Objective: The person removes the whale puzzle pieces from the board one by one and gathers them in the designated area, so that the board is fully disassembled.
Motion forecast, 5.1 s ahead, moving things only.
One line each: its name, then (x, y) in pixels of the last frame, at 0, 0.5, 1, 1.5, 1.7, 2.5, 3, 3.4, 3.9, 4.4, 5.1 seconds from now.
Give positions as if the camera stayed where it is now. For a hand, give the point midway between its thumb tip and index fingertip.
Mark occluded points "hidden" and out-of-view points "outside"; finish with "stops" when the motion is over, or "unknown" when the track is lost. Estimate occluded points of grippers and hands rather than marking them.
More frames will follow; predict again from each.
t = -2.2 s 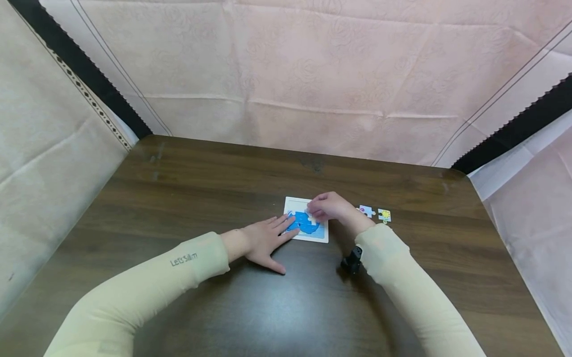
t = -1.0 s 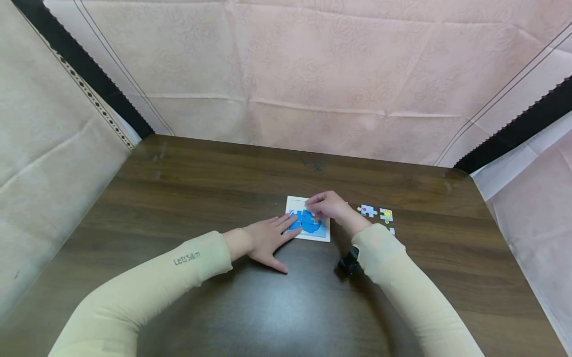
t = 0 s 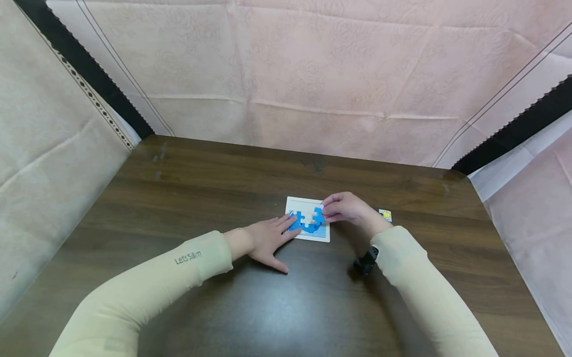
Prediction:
blue whale-body center puzzle piece: (319, 215) (337, 213) (352, 216) (366, 221) (366, 224) stops
right hand: (319, 209) (337, 206) (353, 209) (366, 214) (367, 216) (368, 218) (364, 214) (357, 212) (336, 210) (313, 210) (297, 206)

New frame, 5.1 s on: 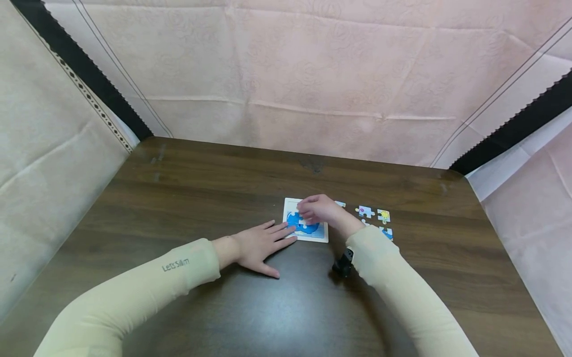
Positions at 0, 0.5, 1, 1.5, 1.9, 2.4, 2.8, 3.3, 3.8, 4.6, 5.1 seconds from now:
blue whale-head edge puzzle piece: (293, 218) (294, 217) (293, 217) (293, 217) (294, 212) (308, 208) (323, 206) (338, 213) (342, 220) stops
right hand: (296, 207) (293, 208) (294, 212) (295, 212) (296, 207) (311, 204) (325, 203) (339, 210) (344, 216) (343, 214) (338, 213)

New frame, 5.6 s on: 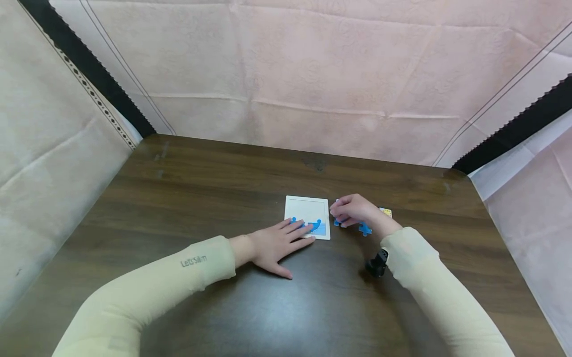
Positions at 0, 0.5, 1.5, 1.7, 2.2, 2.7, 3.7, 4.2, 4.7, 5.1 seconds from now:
light blue whale-tail corner puzzle piece: (320, 228) (320, 228) (318, 227) (320, 227) (329, 224) (347, 228) (378, 242) (391, 248) stops
right hand: (329, 212) (319, 215) (316, 218) (317, 219) (328, 218) (347, 222) (377, 236) (388, 241) stops

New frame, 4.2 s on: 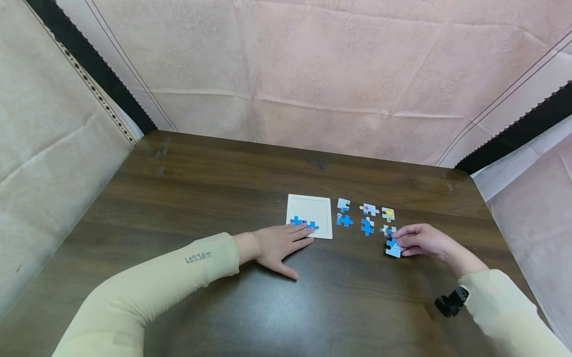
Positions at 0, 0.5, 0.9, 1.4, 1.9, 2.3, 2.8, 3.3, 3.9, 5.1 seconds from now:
right hand: (390, 241) (390, 242) (390, 238) (384, 231) (364, 225) (337, 219) (314, 215) (311, 216) (308, 220) (314, 221)

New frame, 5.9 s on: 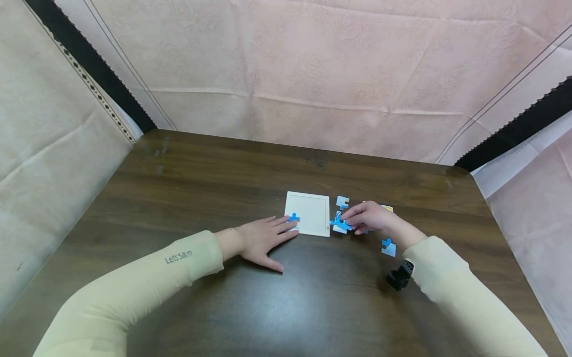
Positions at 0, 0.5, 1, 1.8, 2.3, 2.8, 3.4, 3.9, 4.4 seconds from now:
blue whale-belly edge puzzle piece: (341, 225) (357, 234) (365, 240) stops
right hand: (341, 221) (358, 230) (365, 235) (366, 232) (352, 224) (316, 214) (296, 211) (294, 211) (295, 215)

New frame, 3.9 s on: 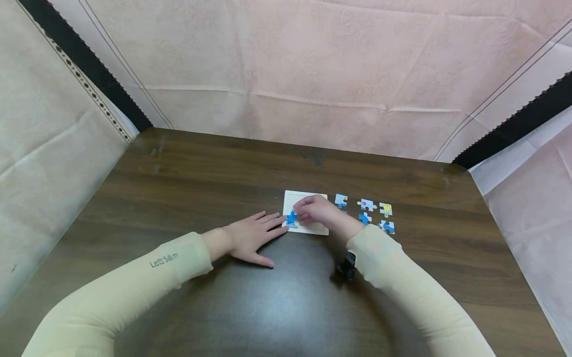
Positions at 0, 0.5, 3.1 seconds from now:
blue and white corner puzzle piece: (291, 219) (294, 220) (342, 234)
right hand: (292, 210) (294, 214) (342, 226)

